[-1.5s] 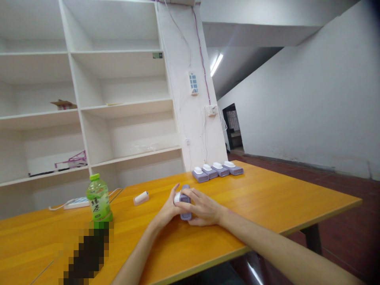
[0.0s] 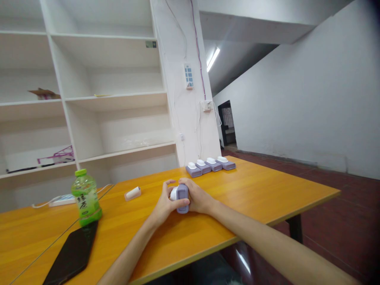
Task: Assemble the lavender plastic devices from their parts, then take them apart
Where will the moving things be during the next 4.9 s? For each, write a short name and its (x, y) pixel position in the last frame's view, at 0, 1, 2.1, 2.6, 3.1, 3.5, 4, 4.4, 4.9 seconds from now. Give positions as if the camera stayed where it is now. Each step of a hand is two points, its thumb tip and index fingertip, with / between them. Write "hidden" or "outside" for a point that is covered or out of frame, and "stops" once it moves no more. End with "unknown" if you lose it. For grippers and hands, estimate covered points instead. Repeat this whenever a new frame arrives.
lavender device body shell: (183, 199) (181, 182) (180, 185) (186, 187) (179, 188) (178, 190) (179, 190) stops
white oval handle piece: (174, 195) (172, 184) (170, 195) (138, 193) stops
left hand: (186, 200)/(176, 183) (172, 184)/(171, 186) (178, 194)/(175, 190) (153, 196)/(155, 186) (181, 207)/(174, 183) (179, 204)/(169, 179) (176, 206)/(171, 184) stops
right hand: (181, 208)/(178, 184) (181, 192)/(180, 171) (183, 195)/(179, 174) (184, 196)/(183, 176) (178, 195)/(183, 181) (187, 182)/(185, 183) (189, 181)/(187, 182) unknown

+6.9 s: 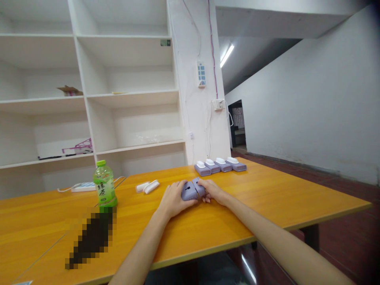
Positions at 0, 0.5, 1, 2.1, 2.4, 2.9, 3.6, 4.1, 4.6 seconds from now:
lavender device body shell: (188, 192) (182, 193) (178, 193) (157, 190) stops
short lavender end cover: hidden hidden hidden (214, 187) (214, 187) (214, 187) (214, 187) (210, 191) (207, 193)
small flat lavender plate: hidden hidden (195, 189) (191, 197) (189, 195) (187, 195) (183, 193) (171, 195) (169, 196)
left hand: (196, 201)/(189, 183) (188, 203)/(182, 184) (184, 202)/(179, 185) (196, 203)/(194, 189) (195, 201)/(192, 187) (190, 186)/(189, 191) (182, 181)/(185, 196) (173, 193)/(173, 192) (170, 189)/(174, 186)

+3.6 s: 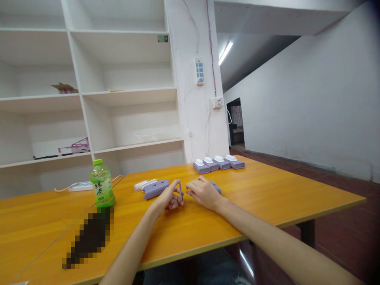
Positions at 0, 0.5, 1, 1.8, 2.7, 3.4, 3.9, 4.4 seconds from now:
short lavender end cover: (216, 188) (209, 190) (206, 191) hidden (191, 194) (170, 183) (164, 186) (164, 186)
small flat lavender plate: (181, 192) (169, 193) (167, 195) (162, 199) stops
metal coil spring: (188, 194) (194, 197) (194, 197) (193, 197) hidden (144, 201) stops
left hand: (180, 179)/(183, 194) (171, 191)/(172, 190) (169, 187)/(173, 184) (193, 197)/(190, 200) (194, 198)/(197, 198) (180, 188)/(182, 181) (196, 199)/(198, 197) (185, 195)/(186, 199)
right hand: (187, 192)/(187, 191) (191, 193)/(193, 181) (198, 184)/(199, 180) unknown

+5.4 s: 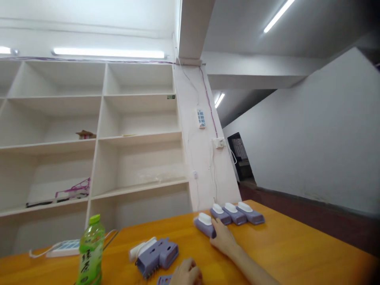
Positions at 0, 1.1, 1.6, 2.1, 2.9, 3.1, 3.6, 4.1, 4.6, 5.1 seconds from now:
lavender device with white handle: (205, 225) (213, 270) (217, 263) (218, 267) (219, 271) (219, 269) (219, 268) (211, 261) stops
translucent plastic cap: hidden (195, 278) (181, 257) stops
left hand: (197, 275)/(202, 276) outside/(207, 266) (193, 275)/(191, 253) outside/(208, 259) outside/(205, 261) outside/(205, 260) outside/(205, 261) (210, 283)/(204, 271) (209, 284)/(204, 268) (209, 276)/(203, 270)
right hand: (212, 233)/(210, 221) outside/(219, 257) (223, 279)/(223, 250) (224, 284)/(223, 254) outside/(223, 257) outside/(222, 257) (225, 284)/(222, 255) (214, 284)/(207, 243) (212, 284)/(209, 233) (213, 283)/(208, 235)

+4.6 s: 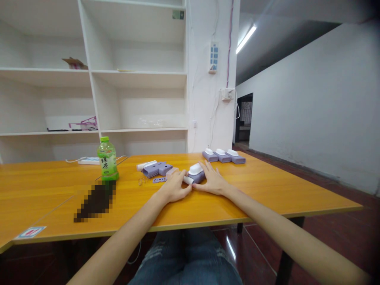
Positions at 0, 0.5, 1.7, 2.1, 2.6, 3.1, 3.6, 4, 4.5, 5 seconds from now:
lavender device with white handle: (197, 173) (196, 175) (196, 173) (195, 173) (196, 175) (196, 176) (197, 179) (193, 178) (191, 178) (190, 178)
translucent plastic cap: (172, 172) (172, 172) hidden (160, 169) (160, 172) stops
white cylindrical roller: (188, 180) (188, 180) (177, 176) (172, 174) (168, 176) stops
left hand: (192, 186)/(190, 179) (192, 182)/(189, 180) (179, 179)/(180, 175) (176, 174)/(174, 169) (192, 186)/(189, 167) (191, 188)/(189, 167) (195, 191)/(191, 167) stops
right hand: (194, 187)/(198, 163) (195, 187)/(197, 164) (199, 182)/(201, 163) (199, 182)/(202, 163) (200, 182)/(200, 170) (204, 171)/(203, 170) (204, 170)/(203, 168) (190, 179)/(199, 163) (184, 177)/(203, 162) (185, 178)/(198, 166)

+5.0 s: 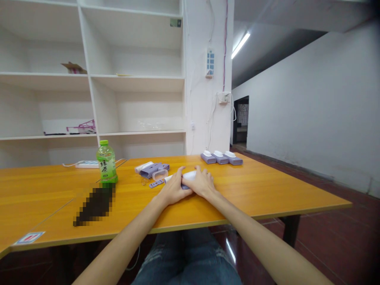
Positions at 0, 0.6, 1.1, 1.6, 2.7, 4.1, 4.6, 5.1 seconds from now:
lavender device with white handle: (189, 180) (190, 177) (190, 177) (190, 179) (195, 165) (190, 168) stops
left hand: (194, 190)/(189, 168) (194, 188)/(187, 169) (192, 187)/(187, 169) (192, 188)/(188, 170) (187, 171)/(181, 160) (189, 182)/(185, 160) (189, 184)/(184, 163) (188, 171)/(187, 164)
right hand: (185, 179)/(197, 168) (186, 177)/(196, 170) (185, 173)/(198, 169) (186, 174)/(198, 170) (197, 157)/(190, 167) (189, 166)/(185, 169) (188, 165)/(185, 173) (189, 165)/(185, 165)

